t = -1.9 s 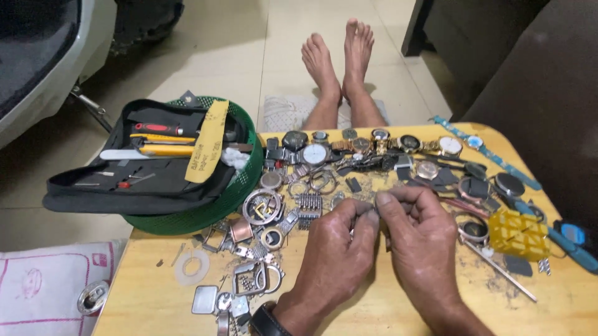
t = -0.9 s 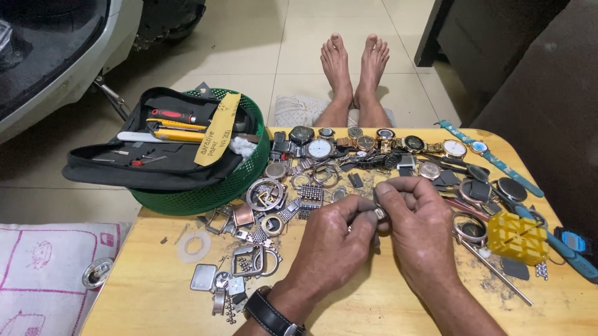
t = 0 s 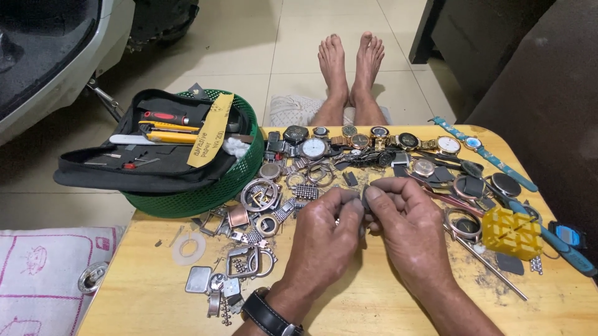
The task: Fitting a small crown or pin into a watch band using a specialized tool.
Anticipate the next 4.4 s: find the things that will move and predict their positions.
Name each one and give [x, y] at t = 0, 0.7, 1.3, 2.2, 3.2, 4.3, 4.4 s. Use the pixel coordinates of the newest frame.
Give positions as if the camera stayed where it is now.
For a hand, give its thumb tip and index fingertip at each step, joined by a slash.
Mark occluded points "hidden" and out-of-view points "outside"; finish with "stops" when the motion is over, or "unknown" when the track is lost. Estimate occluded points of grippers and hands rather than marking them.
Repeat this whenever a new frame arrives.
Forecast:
silver metal watch band: [361, 203] [357, 202] [349, 223] [365, 205] [365, 195] [366, 200] [366, 201]
small dark gray sandpaper piece: [365, 196] [372, 200] [377, 201] hidden [370, 197] stops
left hand: [359, 209]/[368, 208] [358, 210]/[361, 192] [373, 217]/[370, 219] [367, 217]/[371, 222] [362, 207]/[368, 212] [364, 212]/[375, 205] [362, 211]/[372, 209]
right hand: [371, 200]/[371, 189] [383, 198]/[380, 189] [383, 201]/[385, 189] [374, 212]/[378, 188] [375, 202]/[373, 184] [377, 199]/[376, 190] [375, 198]/[373, 190]

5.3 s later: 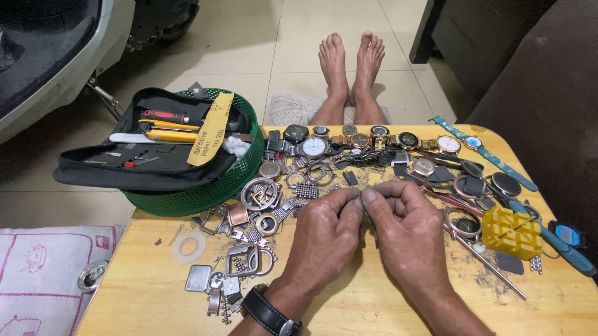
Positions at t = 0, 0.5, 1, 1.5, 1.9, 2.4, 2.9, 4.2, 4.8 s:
silver metal watch band: [361, 201] [361, 204] [361, 207] [373, 205] [359, 213] [356, 198] [363, 199] [373, 209] [364, 211]
left hand: [362, 209]/[372, 202] [361, 208]/[370, 207] [361, 209]/[369, 210] [370, 214]/[375, 221] [375, 217]/[375, 205] [359, 205]/[364, 210] [362, 210]/[371, 204] [367, 222]/[371, 215] [360, 220]/[357, 175]
right hand: [368, 203]/[371, 196] [367, 203]/[370, 197] [366, 195]/[369, 190] [385, 193]/[391, 176] [382, 192]/[384, 182] [362, 198]/[360, 193] [371, 191]/[371, 184] [380, 194]/[388, 183] [368, 199]/[376, 189]

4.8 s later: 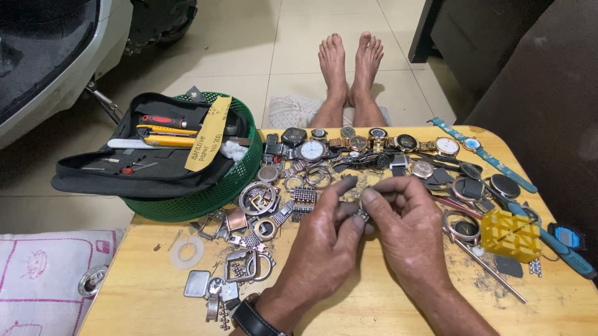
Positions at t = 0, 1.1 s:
left hand: [358, 224]/[355, 178] [359, 231]/[360, 191]

